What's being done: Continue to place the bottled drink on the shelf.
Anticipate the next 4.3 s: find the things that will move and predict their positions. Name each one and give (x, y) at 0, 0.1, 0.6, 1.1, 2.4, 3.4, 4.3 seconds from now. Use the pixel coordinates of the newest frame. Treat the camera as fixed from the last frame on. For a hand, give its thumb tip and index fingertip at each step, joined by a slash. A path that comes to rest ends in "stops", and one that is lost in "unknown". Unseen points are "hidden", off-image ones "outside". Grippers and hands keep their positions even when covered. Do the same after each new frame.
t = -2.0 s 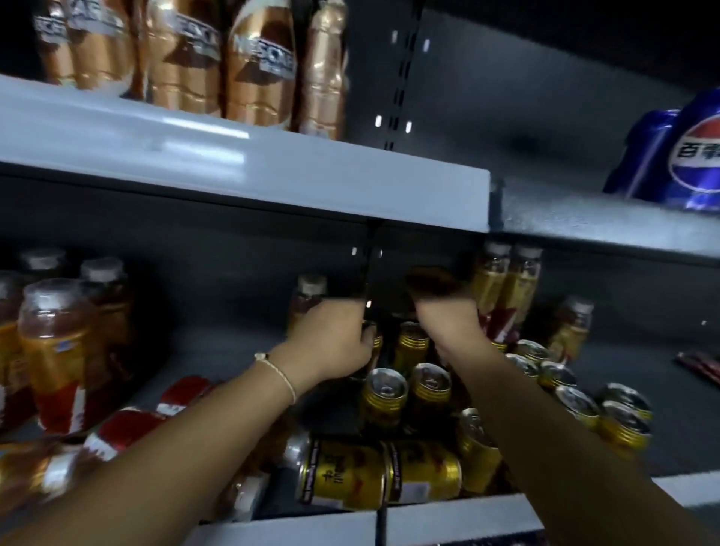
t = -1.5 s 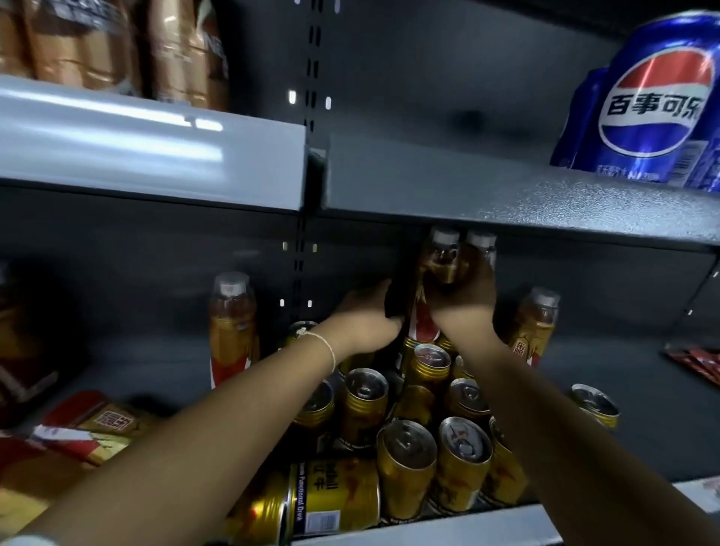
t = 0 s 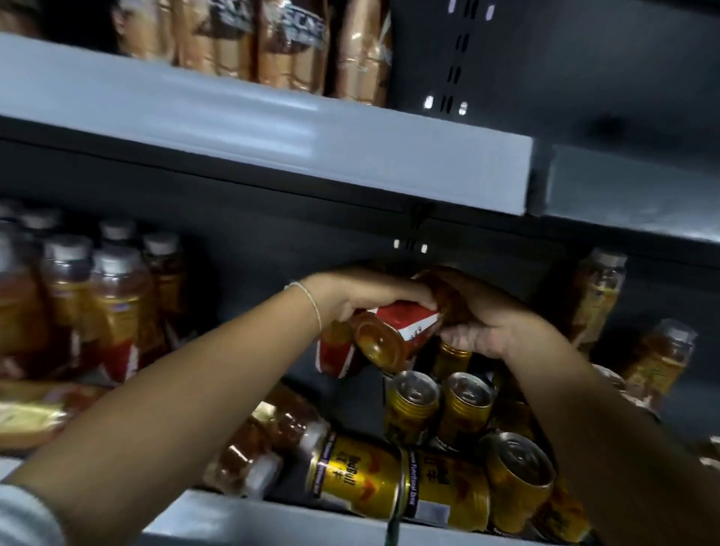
amber drink bottle with gold and red label: (399, 329) (364, 324) (243, 276) (216, 284) (214, 294) stops
amber drink bottle with gold and red label: (593, 302) (593, 302) (593, 302) (593, 302) (593, 302) (579, 305) (474, 287)
left hand: (432, 308)/(423, 310) (399, 299)/(394, 306) (228, 293)/(219, 297) (200, 349)/(202, 338) (313, 339)/(323, 330) (533, 347)/(534, 299) (473, 339)/(473, 315)
right hand: (431, 273)/(427, 301) (397, 266)/(395, 289) (233, 266)/(269, 245) (195, 289)/(230, 256) (346, 274)/(350, 264) (554, 304)/(595, 290) (465, 271)/(465, 286)

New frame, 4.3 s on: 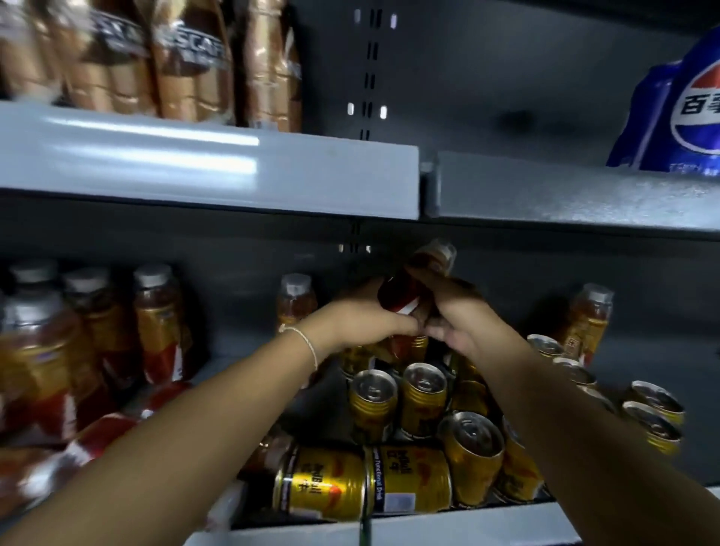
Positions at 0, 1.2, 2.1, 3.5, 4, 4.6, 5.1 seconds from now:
amber drink bottle with gold and red label: (416, 281) (194, 319) (206, 325) stops
amber drink bottle with gold and red label: (296, 306) (296, 306) (276, 334) (259, 316) stops
amber drink bottle with gold and red label: (586, 323) (586, 323) (586, 323) (586, 323) (586, 323) (585, 306) (568, 330)
left hand: (420, 331)/(419, 308) (185, 380)/(186, 378) (234, 383)/(233, 376) (253, 390)/(255, 374) (310, 355)/(302, 358) (555, 343)/(545, 315) (563, 346)/(551, 319)
right hand: (407, 268)/(410, 281) (188, 326)/(202, 317) (274, 307)/(286, 309) (275, 364)/(256, 348) (337, 301)/(334, 303) (572, 312)/(595, 295) (564, 324)/(588, 315)

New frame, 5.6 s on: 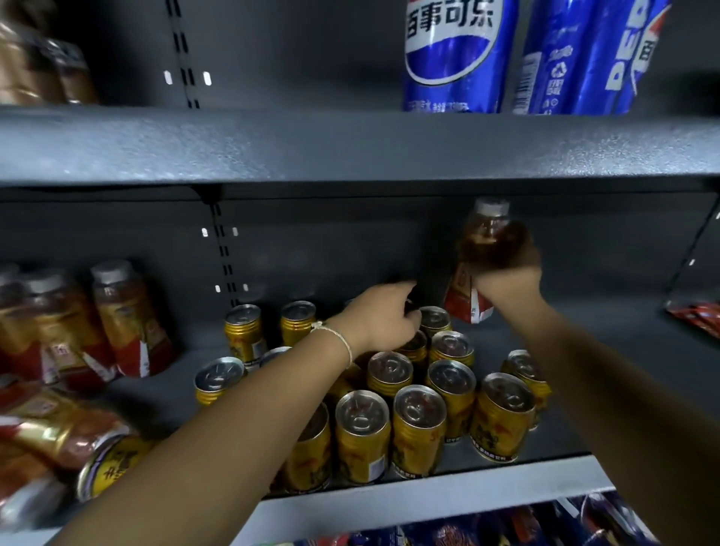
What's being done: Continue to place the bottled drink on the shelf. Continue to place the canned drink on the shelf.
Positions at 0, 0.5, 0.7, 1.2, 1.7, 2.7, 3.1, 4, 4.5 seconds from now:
amber drink bottle with gold and red label: (478, 261) (364, 265) (290, 289) (6, 335) outside outside outside stops
gold Red Bull can: (115, 465) (115, 465) (115, 465) (115, 465) (115, 465) hidden hidden (120, 478) (136, 472)
gold Red Bull can: (245, 464) (245, 464) (245, 464) (245, 464) hidden hidden hidden (201, 455) (212, 447)
left hand: (420, 311)/(413, 276) (368, 317)/(360, 311) (283, 344)/(272, 307) outside outside outside outside (137, 510)/(165, 445) (156, 496)/(186, 429)
right hand: (457, 244)/(479, 237) (353, 226)/(377, 235) (276, 246)/(305, 258) outside/(36, 310) outside outside outside (179, 479)/(184, 416) (200, 491)/(208, 429)

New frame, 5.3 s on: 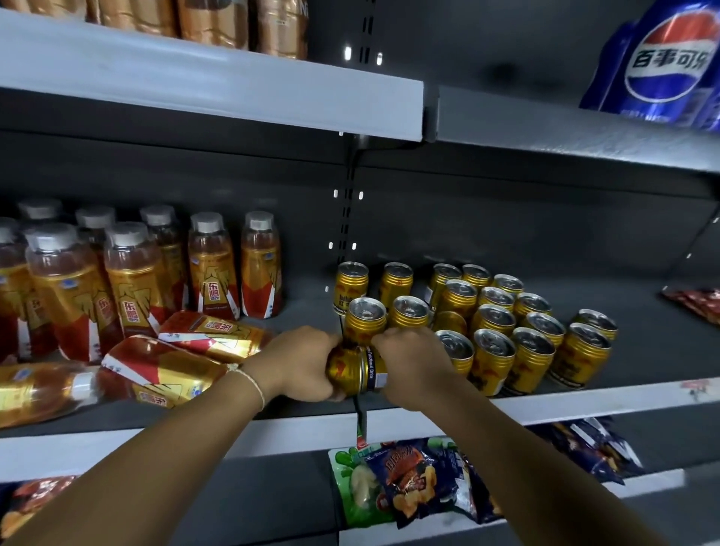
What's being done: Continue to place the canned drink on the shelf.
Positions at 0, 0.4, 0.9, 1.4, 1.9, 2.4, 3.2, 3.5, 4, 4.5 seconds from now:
gold Red Bull can: (321, 374) (325, 369) (353, 375) (350, 369) (389, 347) (395, 360) stops
gold Red Bull can: (362, 369) (361, 353) (385, 336) (395, 336) hidden hidden hidden (420, 332) (413, 333) (400, 320)
left hand: (345, 391)/(344, 355) (357, 380)/(340, 354) (382, 361)/(351, 360) (381, 349)/(345, 365) (414, 351)/(387, 320) (414, 369)/(388, 334) (398, 347)/(387, 335) (366, 310)/(370, 328) (381, 328)/(379, 330) (367, 317)/(372, 326)
right hand: (385, 381)/(377, 350) (386, 357)/(383, 335) (397, 354)/(388, 315) (391, 353)/(388, 321) (419, 312)/(408, 306) (417, 318)/(408, 307) (425, 322)/(415, 321) (426, 300)/(420, 302) (428, 317)/(424, 323) (398, 304)/(389, 303)

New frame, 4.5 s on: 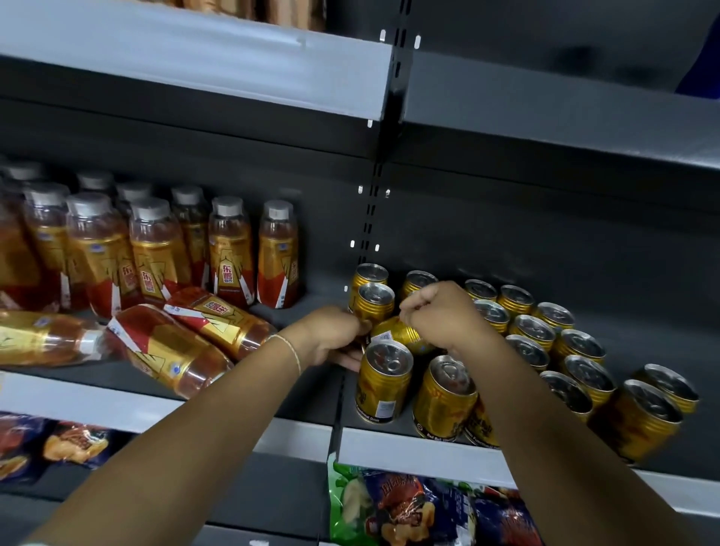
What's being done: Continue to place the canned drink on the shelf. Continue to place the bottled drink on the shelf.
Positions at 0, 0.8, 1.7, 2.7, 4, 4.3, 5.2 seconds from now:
gold Red Bull can: (384, 381) (384, 381) (384, 381) (384, 381) (382, 397) (382, 399) (389, 371)
gold Red Bull can: (399, 334) (382, 332) hidden hidden hidden hidden (391, 332)
gold Red Bull can: hidden hidden (467, 346) (452, 339) (467, 339) (467, 339) hidden
left hand: (369, 325)/(373, 336) (356, 296)/(355, 315) (439, 319)/(453, 318) (422, 310)/(430, 303) (431, 336)/(409, 307) (412, 339)/(405, 320) (308, 334)/(327, 299)
right hand: (405, 316)/(394, 314) (382, 307)/(387, 305) (467, 363)/(448, 323) (461, 362)/(429, 315) (522, 315)/(520, 302) (459, 350)/(453, 333) (380, 324)/(372, 307)

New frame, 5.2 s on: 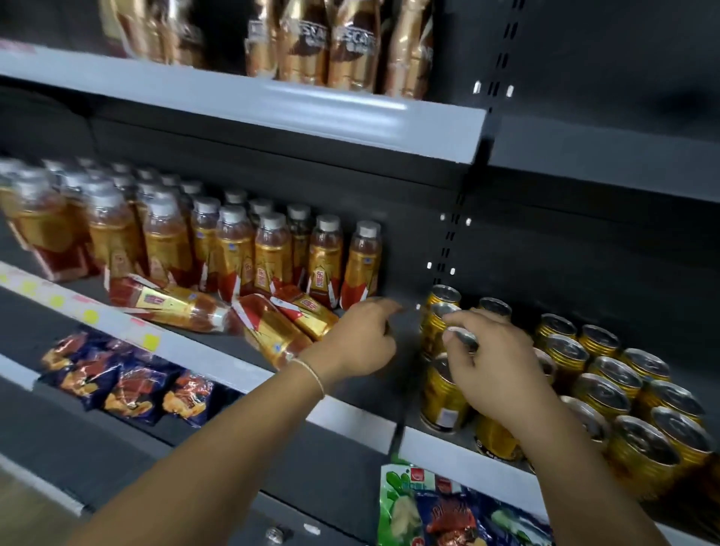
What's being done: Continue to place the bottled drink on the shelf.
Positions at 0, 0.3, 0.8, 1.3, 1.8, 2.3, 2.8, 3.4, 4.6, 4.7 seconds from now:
amber drink bottle with gold and red label: (306, 314) (306, 314) (284, 307) (312, 312) (319, 307) (311, 279) (290, 272) (283, 263) stops
amber drink bottle with gold and red label: (270, 330) (270, 330) (270, 330) (270, 330) (270, 330) (270, 330) (270, 330) (271, 337) (252, 291) (251, 291)
left hand: (381, 334)/(400, 307) (261, 307)/(285, 277) (223, 304)/(246, 279) (259, 321)/(289, 299) (285, 297)/(302, 278) (298, 306)/(303, 272) (275, 293)/(270, 292) (256, 347)/(281, 298) (259, 331)/(264, 306) (256, 329)/(261, 304)
right hand: (447, 333)/(441, 317) (319, 312)/(317, 296) (274, 309)/(277, 294) (310, 325)/(319, 303) (308, 318)/(326, 279) (297, 286)/(319, 229) (293, 278)/(311, 243) (286, 300)/(312, 282) (245, 287)/(279, 255) (246, 284)/(278, 257)

